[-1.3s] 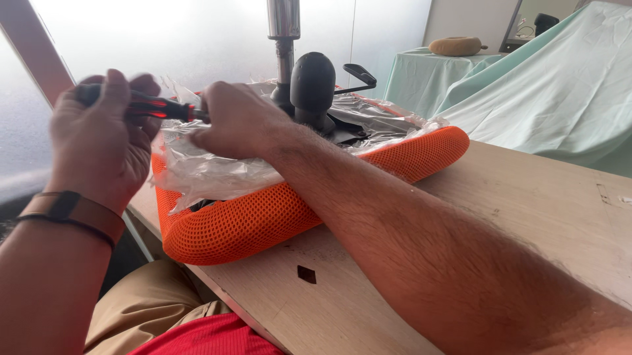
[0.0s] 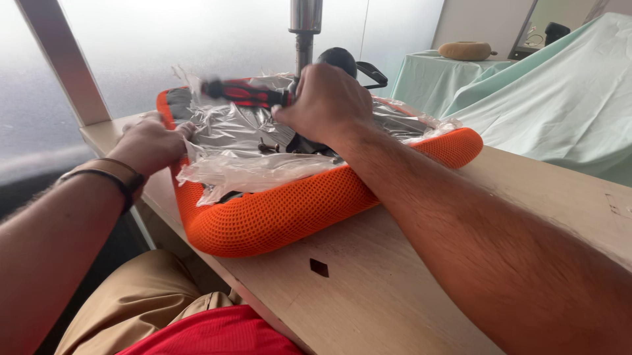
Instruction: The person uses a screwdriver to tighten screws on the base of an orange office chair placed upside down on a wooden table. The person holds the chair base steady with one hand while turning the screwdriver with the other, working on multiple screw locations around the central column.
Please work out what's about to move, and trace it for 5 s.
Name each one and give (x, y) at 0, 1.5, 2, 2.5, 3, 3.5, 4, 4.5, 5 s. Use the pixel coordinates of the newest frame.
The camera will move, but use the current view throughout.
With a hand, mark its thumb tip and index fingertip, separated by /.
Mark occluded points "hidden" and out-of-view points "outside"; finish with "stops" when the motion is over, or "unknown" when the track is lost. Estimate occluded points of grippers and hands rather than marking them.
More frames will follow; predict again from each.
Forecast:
red and black screwdriver: (275, 99) (301, 49) (284, 54) (287, 59) (311, 57) (325, 50) (361, 75) (390, 120) (393, 111)
orange office chair seat with column: (301, 158) (283, 164) (277, 164) (274, 164) (270, 156) (262, 146) (260, 146) (264, 147) (262, 152)
left hand: (191, 130)/(178, 141) (280, 67)/(299, 59) (272, 74)/(279, 72) (263, 76)/(275, 75) (284, 53)/(281, 59) (281, 62)/(274, 61) (280, 23)/(263, 19) outside outside
right hand: (278, 117)/(300, 108) (284, 55)/(326, 65) (271, 68)/(320, 59) (279, 72)/(325, 53) (297, 66)/(345, 58) (310, 62)/(359, 53) (377, 98)/(390, 79) (393, 140)/(424, 147) (389, 122)/(413, 122)

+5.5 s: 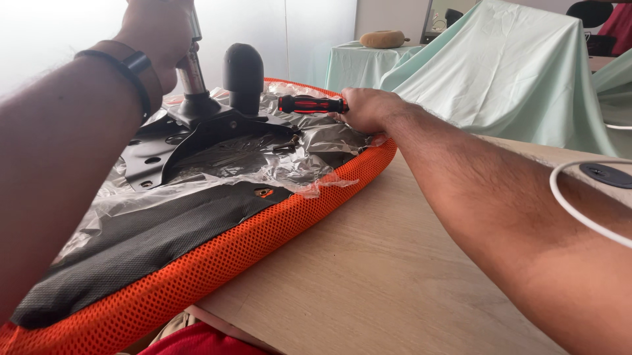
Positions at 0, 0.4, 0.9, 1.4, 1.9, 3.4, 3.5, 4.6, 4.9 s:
red and black screwdriver: (331, 106) (326, 109) (299, 80) (237, 69) (125, 88) (70, 76) (69, 74) (80, 61) (81, 60)
orange office chair seat with column: (207, 163) (205, 161) (219, 158) stops
small dark metal screw: hidden hidden hidden hidden (296, 145) (149, 158) stops
left hand: (179, 34)/(186, 40) (168, 27)/(175, 35) (239, 58)/(200, 30) (198, 28)/(205, 37) (92, 9)/(106, 28) outside/(25, 43) (13, 38)/(35, 52) (23, 8)/(42, 33) (18, 2)/(41, 26)
right hand: (331, 112)/(347, 110) (346, 112)/(351, 102) (313, 92)/(321, 93) (235, 104)/(245, 111) (296, 146)/(290, 140) (155, 166)/(145, 150) (152, 169)/(145, 152) (144, 171)/(150, 164) (143, 168)/(151, 162)

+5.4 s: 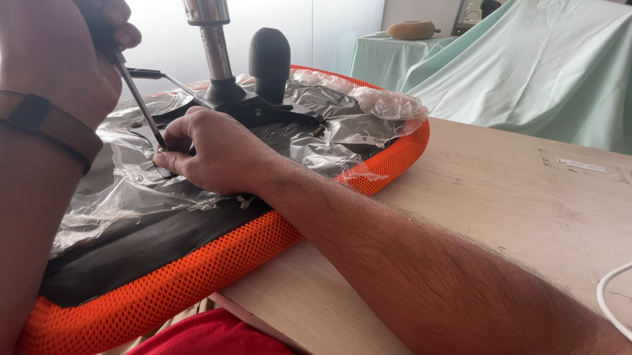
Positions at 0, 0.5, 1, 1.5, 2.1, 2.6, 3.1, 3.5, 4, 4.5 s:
red and black screwdriver: (115, 54) (130, 53) (140, 48) (133, 46) (137, 52) (126, 49) (127, 48) (116, 49) (106, 48) (129, 49)
small dark metal screw: (164, 151) (169, 164) stops
left hand: outside outside outside outside outside outside outside outside outside/(111, 1) outside
right hand: (156, 163)/(164, 157) (153, 137)/(150, 129) (153, 141)/(159, 131) (150, 135)/(149, 128) (153, 141)/(156, 138) (150, 138)/(155, 135) (148, 145)/(156, 135) (149, 141)/(147, 134) (150, 140)/(151, 133) (144, 144)/(162, 136)

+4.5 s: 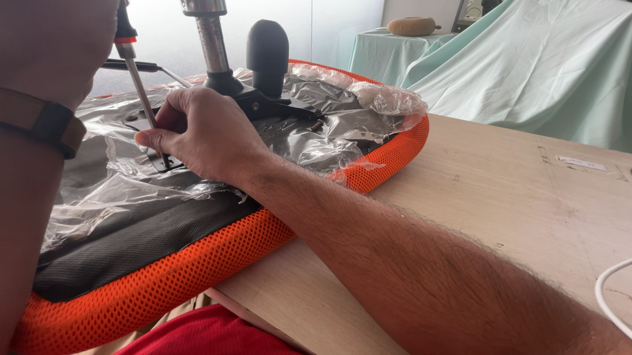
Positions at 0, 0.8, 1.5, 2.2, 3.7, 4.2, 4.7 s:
red and black screwdriver: (125, 44) (121, 45) (128, 48) (126, 54) (125, 49) (119, 58) (125, 49)
left hand: outside outside outside outside (123, 11)/(124, 1) unknown
right hand: (141, 141)/(159, 133) (133, 128)/(133, 111) (145, 127)/(138, 113) (140, 127)/(140, 118) (136, 132)/(152, 127) (136, 130)/(145, 122) (140, 123)/(140, 116)

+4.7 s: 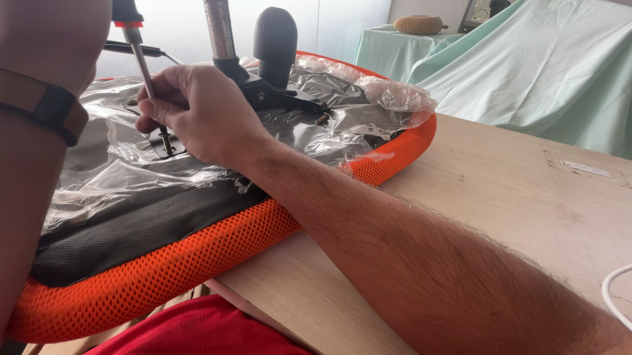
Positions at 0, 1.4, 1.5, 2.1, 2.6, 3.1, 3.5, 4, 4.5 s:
red and black screwdriver: (129, 29) (167, 40) (183, 44) (152, 43) (144, 38) (128, 40) (161, 47) (161, 78) (146, 79)
small dark metal screw: (168, 147) (171, 150) (169, 149) (167, 149) (171, 149) (170, 148) (173, 154) (173, 158) (177, 159)
left hand: outside (149, 8)/outside (162, 11)/outside outside/(152, 9) (137, 9)/(131, 20) (136, 5)/(122, 17) outside/(128, 3) outside outside
right hand: (142, 106)/(142, 99) (140, 126)/(175, 119) (140, 124)/(176, 115) (139, 113)/(135, 105) (146, 104)/(139, 94) (131, 109)/(146, 104) (143, 118)/(168, 112) (149, 125)/(158, 120) (149, 129)/(153, 129)

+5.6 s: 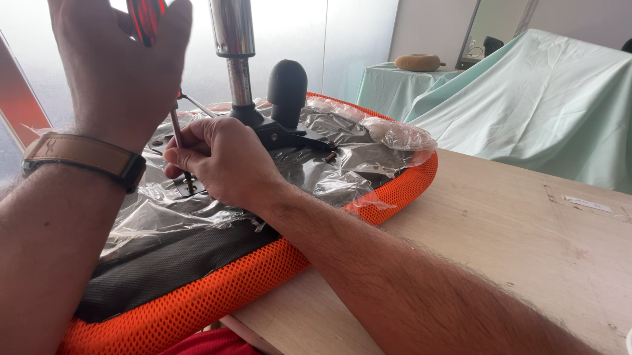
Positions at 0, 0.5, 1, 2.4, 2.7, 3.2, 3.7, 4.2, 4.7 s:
red and black screwdriver: (174, 101) (176, 101) (166, 113) (171, 113) (172, 101) (172, 101) (175, 102) (172, 103) (179, 100)
left hand: (154, 17)/(148, 22) (153, 23)/(146, 32) (139, 21)/(132, 16) (160, 33)/(144, 25) (140, 21)/(135, 8) (145, 9)/(152, 40) (148, 13)/(149, 32) (156, 19)/(141, 19) (150, 5)/(140, 45)

